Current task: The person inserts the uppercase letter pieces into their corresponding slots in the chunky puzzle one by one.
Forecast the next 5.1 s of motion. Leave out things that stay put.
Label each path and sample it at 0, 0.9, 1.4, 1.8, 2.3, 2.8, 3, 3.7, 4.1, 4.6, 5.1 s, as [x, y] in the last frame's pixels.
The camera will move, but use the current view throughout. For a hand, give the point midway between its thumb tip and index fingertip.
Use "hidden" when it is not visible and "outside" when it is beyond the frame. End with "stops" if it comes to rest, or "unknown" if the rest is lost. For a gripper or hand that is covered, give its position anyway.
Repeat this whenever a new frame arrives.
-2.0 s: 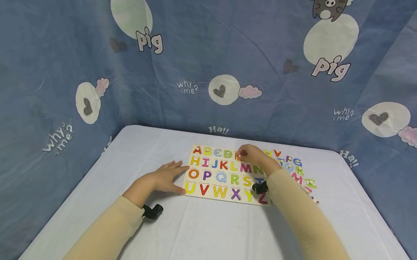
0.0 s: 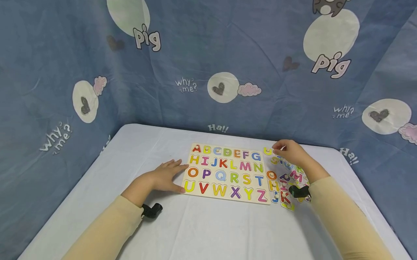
purple letter F piece: [288, 157] [288, 157] [288, 157] [289, 157] [286, 153] [268, 151] [260, 152] [245, 154] stops
right hand: [266, 150] [282, 155] [281, 156] [282, 156] [279, 152] [261, 151] [253, 151] [238, 153] [238, 153] [244, 151] [263, 150]

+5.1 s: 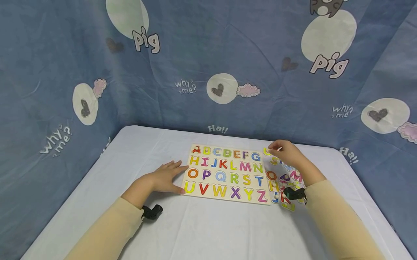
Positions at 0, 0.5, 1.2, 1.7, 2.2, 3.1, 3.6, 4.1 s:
blue letter G piece: [297, 160] [297, 160] [297, 160] [296, 160] [296, 160] [281, 153] [261, 156] [256, 156]
right hand: [262, 150] [282, 154] [289, 158] [288, 159] [289, 158] [273, 153] [254, 156] [249, 155]

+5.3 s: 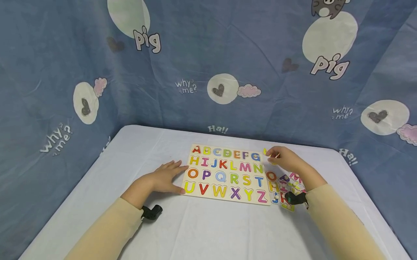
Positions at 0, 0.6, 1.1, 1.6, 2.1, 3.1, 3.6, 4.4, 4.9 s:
yellow-orange letter H piece: [274, 186] [274, 186] [273, 186] [273, 187] [273, 183] [239, 158] [208, 153] [193, 160] [194, 160]
right hand: [260, 158] [265, 179] [265, 186] [265, 186] [266, 182] [233, 160] [202, 156] [188, 159] [188, 159]

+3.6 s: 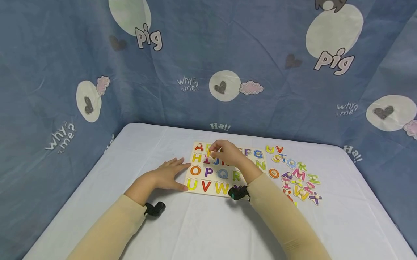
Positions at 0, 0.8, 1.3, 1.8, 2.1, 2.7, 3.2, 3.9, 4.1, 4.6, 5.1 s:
yellow-orange letter H piece: [210, 151] [196, 157] stops
pink letter I piece: [287, 184] [287, 184] [287, 184] [287, 184] [287, 184] [287, 184] [287, 184] [287, 185] [287, 185] [285, 181] [262, 164]
right hand: [205, 153] [190, 157] [190, 157] [198, 151] [214, 157] [248, 167] [270, 177] [276, 183] [277, 183] [275, 178] [253, 164]

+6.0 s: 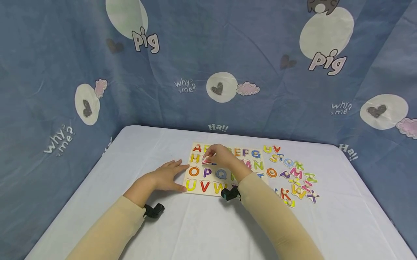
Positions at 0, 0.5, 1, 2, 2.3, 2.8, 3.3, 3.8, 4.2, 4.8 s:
blue letter J piece: [276, 191] [276, 191] [276, 191] [276, 191] [276, 191] [276, 191] [276, 194] [276, 194] [276, 192] [247, 167]
right hand: [200, 158] [198, 159] [199, 159] [224, 162] [242, 168] [263, 181] [267, 193] [269, 195] [268, 191] [240, 167]

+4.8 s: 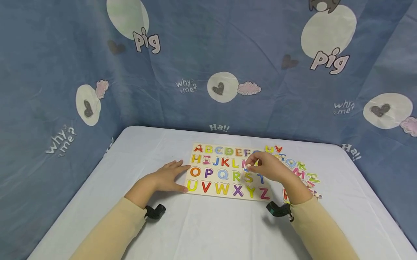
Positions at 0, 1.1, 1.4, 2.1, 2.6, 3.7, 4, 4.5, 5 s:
blue letter J piece: [248, 168] [216, 161] stops
red letter K piece: [286, 195] [286, 195] [286, 195] [286, 195] [286, 195] [286, 195] [286, 195] [287, 193] [266, 170]
right hand: [241, 167] [209, 161] [210, 161] [218, 158] [242, 167] [278, 194] [277, 195] [278, 192] [257, 170]

